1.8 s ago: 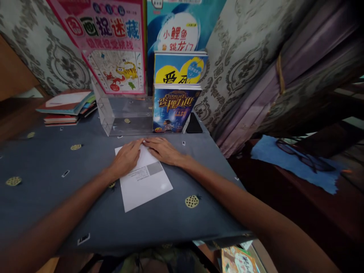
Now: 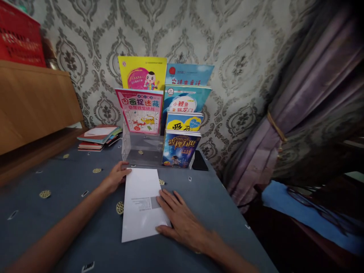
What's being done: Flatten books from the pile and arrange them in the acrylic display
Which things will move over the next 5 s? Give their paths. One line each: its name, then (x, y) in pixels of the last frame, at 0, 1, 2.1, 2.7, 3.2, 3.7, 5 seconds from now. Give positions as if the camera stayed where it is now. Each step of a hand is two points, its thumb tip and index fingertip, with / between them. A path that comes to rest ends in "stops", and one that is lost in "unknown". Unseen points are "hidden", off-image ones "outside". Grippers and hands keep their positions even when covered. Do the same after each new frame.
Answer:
white booklet with grey label: (143, 202) (140, 162) (139, 118) (140, 117) (143, 116) stops
left hand: (133, 170)/(131, 166) (125, 171)/(131, 165) (124, 114)/(126, 115) (126, 117)/(127, 118) (127, 117)/(127, 115) unknown
right hand: (156, 231)/(154, 198) (156, 170)/(153, 170) (154, 127)/(148, 109) (152, 126)/(149, 117) (155, 122)/(153, 111) (157, 122)/(154, 111) (157, 124)/(154, 115)

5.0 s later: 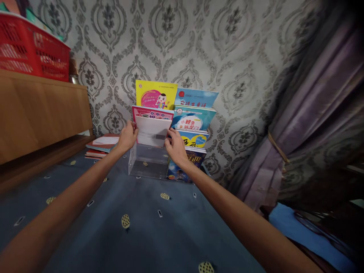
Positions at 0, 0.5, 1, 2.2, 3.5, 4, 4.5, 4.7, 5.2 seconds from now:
reddish-brown picture puzzle book: (104, 142) (104, 142) (104, 142) (107, 143) (105, 161) (103, 170) (107, 184) (106, 185) (111, 200)
left hand: (136, 129)/(136, 126) (135, 127)/(135, 125) (134, 131)/(134, 126) (106, 154)/(108, 150) (103, 163)/(97, 160) (94, 171)/(92, 164) (91, 175)/(87, 175) (95, 174)/(95, 170) (99, 177)/(97, 178)
right hand: (166, 139)/(163, 130) (165, 139)/(162, 130) (163, 145)/(160, 135) (154, 195)/(148, 192) (153, 195)/(147, 193) stops

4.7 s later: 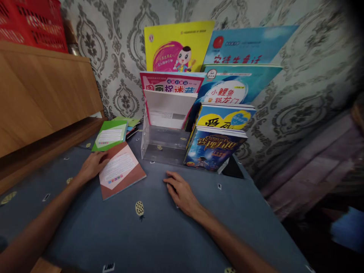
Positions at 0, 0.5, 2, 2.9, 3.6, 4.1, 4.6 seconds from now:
reddish-brown picture puzzle book: (119, 170) (125, 186) (124, 185) (127, 187) (167, 216) stops
green book with white label: (111, 135) (111, 135) (115, 125) (118, 125) stops
left hand: (108, 158)/(109, 154) (111, 162)/(111, 162) (115, 133)/(118, 133) (124, 166)/(125, 157) (159, 175)/(167, 174) (159, 176)/(166, 176) (150, 176)/(152, 176)
right hand: (168, 184)/(161, 181) (168, 184)/(160, 181) (169, 184)/(162, 181) (167, 185)/(160, 182) (165, 194)/(159, 186) (172, 186)/(172, 173) (172, 187)/(172, 174)

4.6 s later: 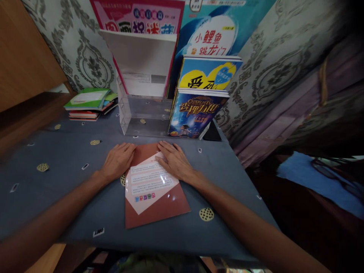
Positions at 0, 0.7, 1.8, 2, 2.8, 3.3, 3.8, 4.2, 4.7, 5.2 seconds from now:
reddish-brown picture puzzle book: (152, 182) (151, 182) (151, 167) stops
left hand: (133, 150)/(136, 150) (134, 151)/(137, 150) (141, 139)/(144, 142) (141, 139)/(144, 141) (167, 146)/(170, 142) (137, 143)/(143, 140) (156, 151)/(160, 147) (169, 179)/(176, 175) (167, 195)/(176, 191) (140, 151)/(146, 146)
right hand: (157, 157)/(157, 145) (170, 183)/(164, 170) (172, 207)/(165, 164) (172, 203)/(165, 163) (168, 158)/(166, 143) (162, 151)/(162, 140) (168, 143)/(164, 136) (165, 146)/(164, 137) (163, 150)/(162, 139) (162, 152)/(161, 140)

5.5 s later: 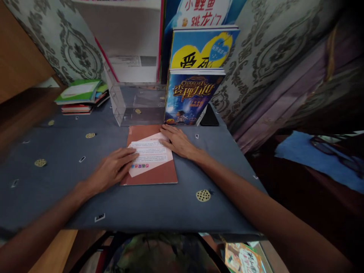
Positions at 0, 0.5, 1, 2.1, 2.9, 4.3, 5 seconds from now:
reddish-brown picture puzzle book: (150, 153) (149, 154) (153, 181) (165, 141) (153, 156) (154, 158) (152, 159)
left hand: (132, 163)/(140, 155) (130, 185)/(137, 170) (132, 225)/(138, 201) (134, 137)/(144, 131) (134, 150)/(126, 160) (135, 136)/(140, 134) (159, 132)/(168, 132)
right hand: (159, 140)/(157, 130) (163, 152)/(156, 149) (178, 236)/(165, 186) (189, 156)/(181, 158) (166, 157)/(173, 160) (168, 136)/(161, 131) (172, 129)/(165, 124)

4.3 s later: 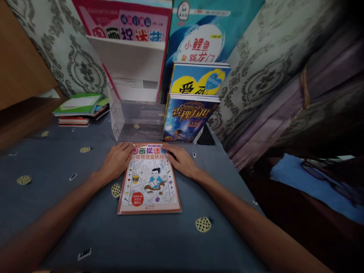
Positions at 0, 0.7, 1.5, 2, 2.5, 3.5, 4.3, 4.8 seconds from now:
left hand: (132, 152)/(137, 150) (157, 149)/(166, 149) (162, 184)/(180, 185) (156, 207)/(180, 211) (134, 218)/(163, 218) (124, 154)/(135, 152) (125, 149)/(136, 147) (126, 149)/(137, 148)
right hand: (166, 154)/(159, 148) (170, 147)/(162, 142) (169, 148)/(162, 144) (168, 149)/(161, 144) (164, 156)/(159, 148) (164, 156)/(159, 150) (125, 189)/(116, 181) (132, 173)/(129, 160)

